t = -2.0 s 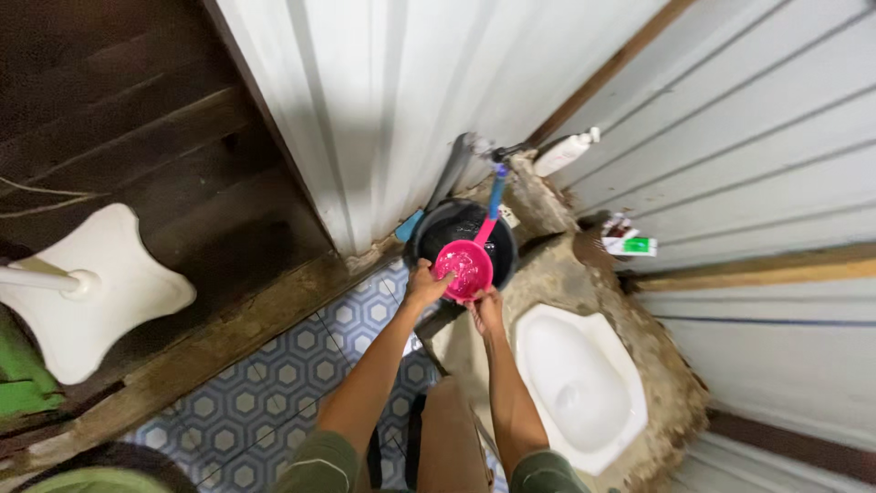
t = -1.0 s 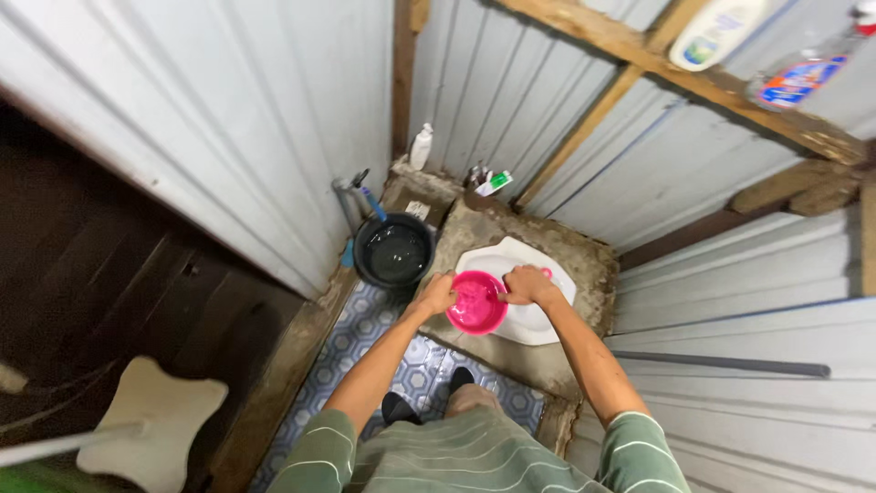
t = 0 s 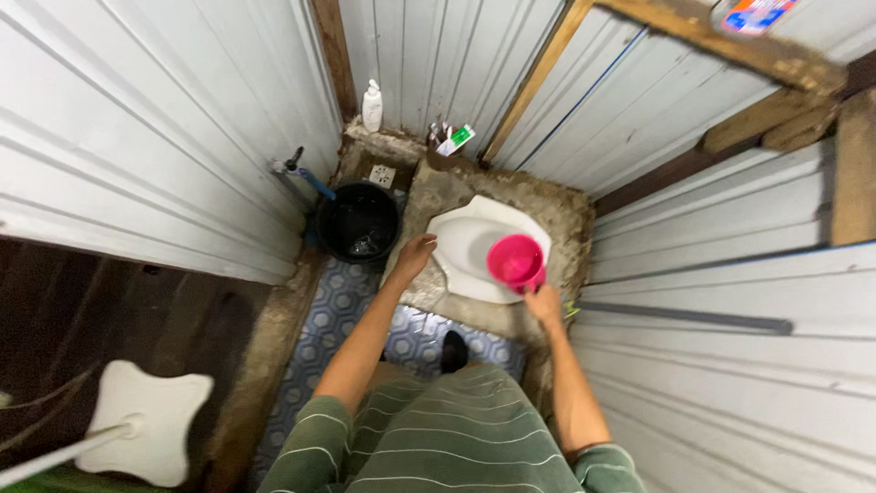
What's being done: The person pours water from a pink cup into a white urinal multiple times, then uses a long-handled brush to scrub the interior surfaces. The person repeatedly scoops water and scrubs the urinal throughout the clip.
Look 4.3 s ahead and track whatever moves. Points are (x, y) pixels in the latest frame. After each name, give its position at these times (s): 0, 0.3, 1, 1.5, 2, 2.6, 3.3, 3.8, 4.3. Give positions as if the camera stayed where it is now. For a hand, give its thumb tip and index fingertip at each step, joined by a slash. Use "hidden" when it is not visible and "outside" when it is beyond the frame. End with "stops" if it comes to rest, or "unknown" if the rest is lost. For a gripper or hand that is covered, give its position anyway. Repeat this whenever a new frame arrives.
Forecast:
pink plastic water dipper: (516, 263) (505, 238) (537, 216) (593, 213) (632, 236) (632, 257) (646, 259) (648, 264) (653, 258)
left hand: (437, 242)/(437, 235) (419, 237)/(421, 228) (428, 240)/(429, 235) (487, 242)/(485, 238) (515, 253)/(514, 247) (500, 275)/(497, 267) (512, 289)/(512, 280) (518, 296)/(517, 290) (536, 301)/(533, 296)
right hand: (522, 279)/(533, 289) (503, 251)/(510, 260) (534, 235)/(544, 240) (588, 233)/(598, 236) (628, 258)/(636, 260) (632, 275)/(642, 276) (650, 280)/(661, 285) (640, 280)/(650, 282) (648, 276)/(658, 273)

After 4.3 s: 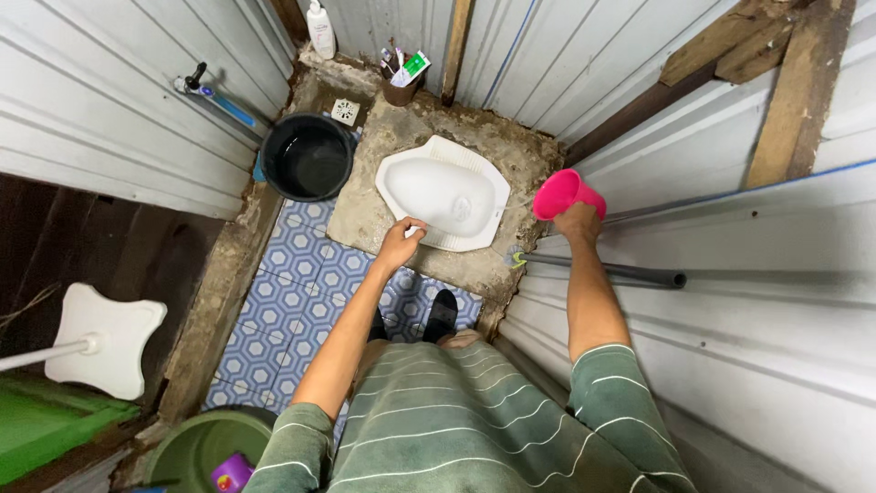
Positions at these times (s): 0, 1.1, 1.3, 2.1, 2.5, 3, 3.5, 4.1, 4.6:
pink plastic water dipper: (567, 196) (554, 206) (548, 212) (504, 219) (465, 209) (420, 168) (399, 111) (475, 109) (488, 141)
left hand: (422, 231)/(423, 227) (424, 238)/(422, 228) (405, 243)/(403, 235) (370, 264)/(370, 257) (345, 251)/(343, 241) (317, 249)/(314, 239) (316, 244)/(314, 234) (382, 219)/(379, 208) (361, 225)/(358, 217)
right hand: (557, 215)/(571, 214) (561, 226)/(569, 223) (559, 234)/(563, 232) (514, 243)/(517, 239) (482, 236)/(483, 237) (436, 196)/(441, 195) (417, 148)/(421, 149) (492, 147)/(497, 155) (491, 174)/(501, 174)

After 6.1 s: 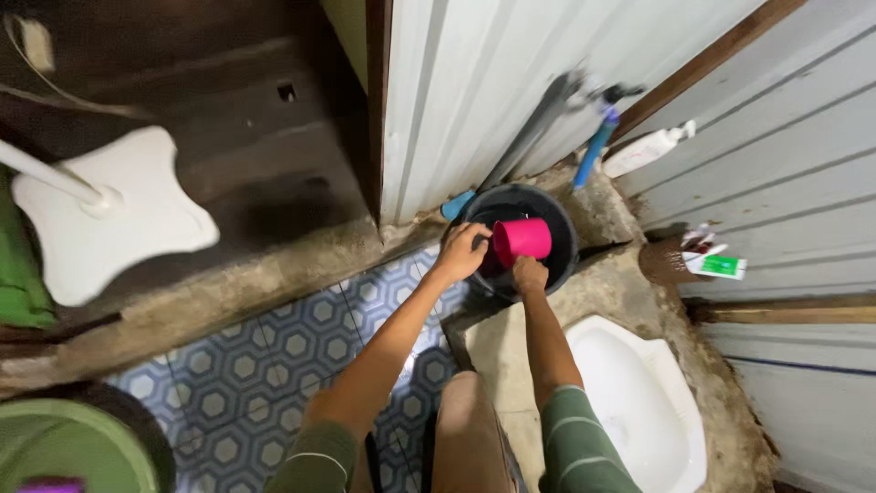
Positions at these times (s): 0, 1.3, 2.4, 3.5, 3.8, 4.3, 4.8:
pink plastic water dipper: (521, 241) (782, 463) outside outside outside (836, 467) (814, 434)
left hand: (485, 242)/(487, 234) (692, 405)/(702, 382) outside outside outside outside outside
right hand: (517, 257)/(519, 262) outside outside outside outside outside (813, 483)/outside

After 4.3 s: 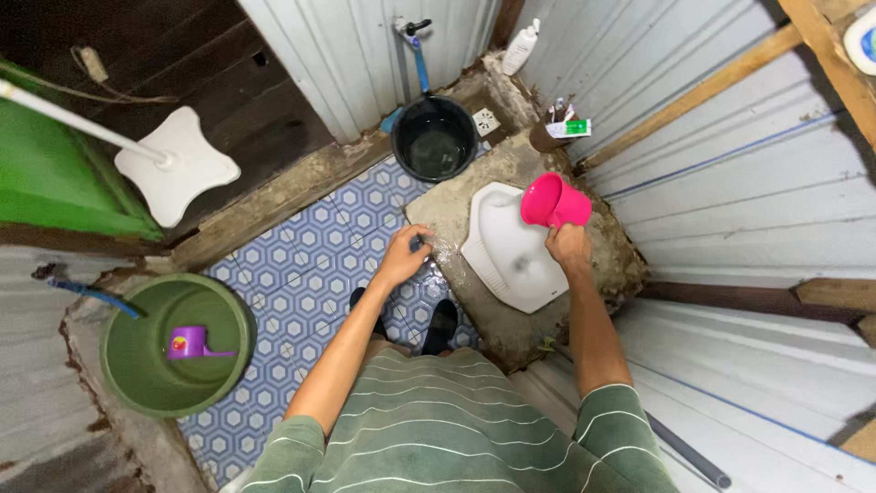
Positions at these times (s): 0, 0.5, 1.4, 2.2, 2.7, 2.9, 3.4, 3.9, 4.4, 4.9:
pink plastic water dipper: (554, 203) (542, 187) (557, 259) (625, 237) (660, 289) (662, 265) (670, 281) (656, 314) (601, 328) (539, 307)
left hand: (429, 246)/(430, 234) (428, 240)/(427, 227) (454, 248)/(460, 236) (484, 279)/(489, 266) (534, 271)/(542, 260) (533, 275)/(541, 263) (505, 276)/(511, 264) (495, 284)/(500, 275) (466, 279)/(475, 268) (425, 277)/(434, 267)
right hand: (552, 226)/(563, 237) (540, 213)/(551, 221) (558, 275)/(571, 285) (617, 257)/(626, 268) (643, 304)/(647, 314) (645, 289)/(651, 301) (655, 298)/(660, 310) (639, 328)/(645, 335) (591, 337)/(601, 349) (525, 326)/(534, 335)

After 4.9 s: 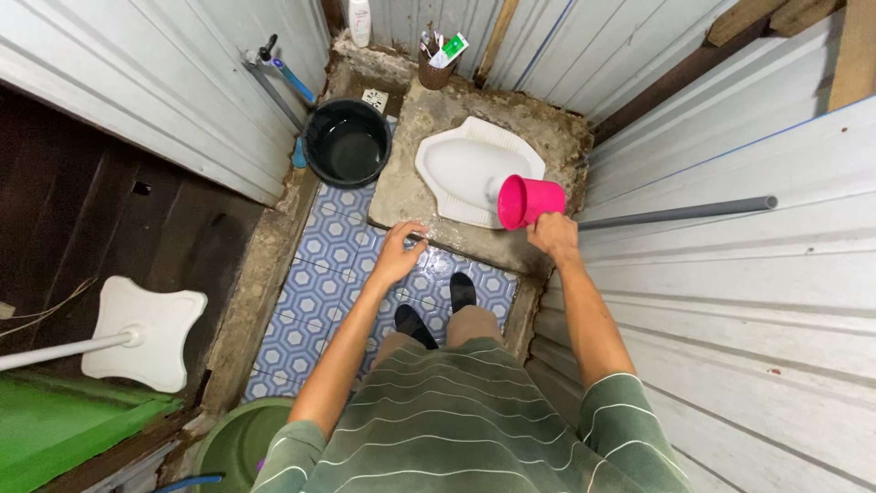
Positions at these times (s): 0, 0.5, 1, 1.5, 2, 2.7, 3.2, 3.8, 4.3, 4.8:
pink plastic water dipper: (530, 201) (515, 178) (563, 172) (574, 165) (570, 146) (430, 209) (369, 183) (341, 135) (329, 130) (329, 130)
left hand: (424, 244)/(425, 231) (437, 253)/(436, 239) (495, 231)/(495, 217) (507, 245)/(502, 228) (505, 219)/(499, 196) (338, 238)/(337, 226) (309, 180)/(306, 171) (281, 123)/(274, 116) (282, 132)/(277, 121) (334, 174)/(336, 156)
right hand: (530, 224)/(543, 227) (522, 201)/(530, 202) (569, 191)/(579, 196) (575, 182)/(579, 187) (572, 183)/(576, 185) (417, 228)/(433, 226) (353, 173)/(361, 181) (308, 119)/(312, 105) (339, 168)/(341, 168) (381, 177)/(386, 184)

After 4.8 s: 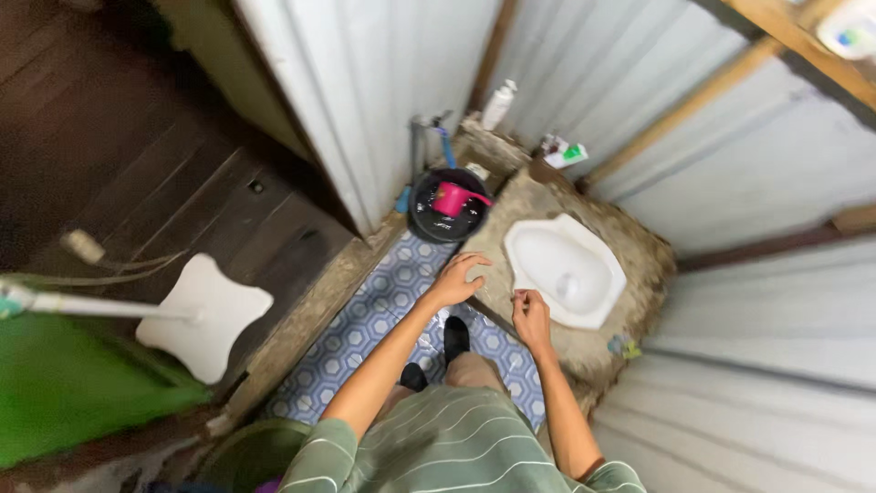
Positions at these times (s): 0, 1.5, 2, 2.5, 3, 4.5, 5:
long gray-handled toilet brush: (746, 375) (819, 420) (794, 423) (787, 410) (779, 412) (755, 396) (652, 363)
left hand: (482, 281)/(488, 265) (677, 375)/(688, 361) (641, 374)/(652, 363) (645, 382)/(659, 376) (635, 390)/(647, 384) (568, 375)/(575, 361) (565, 373)/(571, 360)
right hand: (519, 294)/(519, 301) (753, 399)/(759, 395) (736, 407)/(746, 408) (730, 410)/(731, 406) (732, 404)/(729, 403) (754, 397)/(741, 413) (650, 383)/(643, 388)

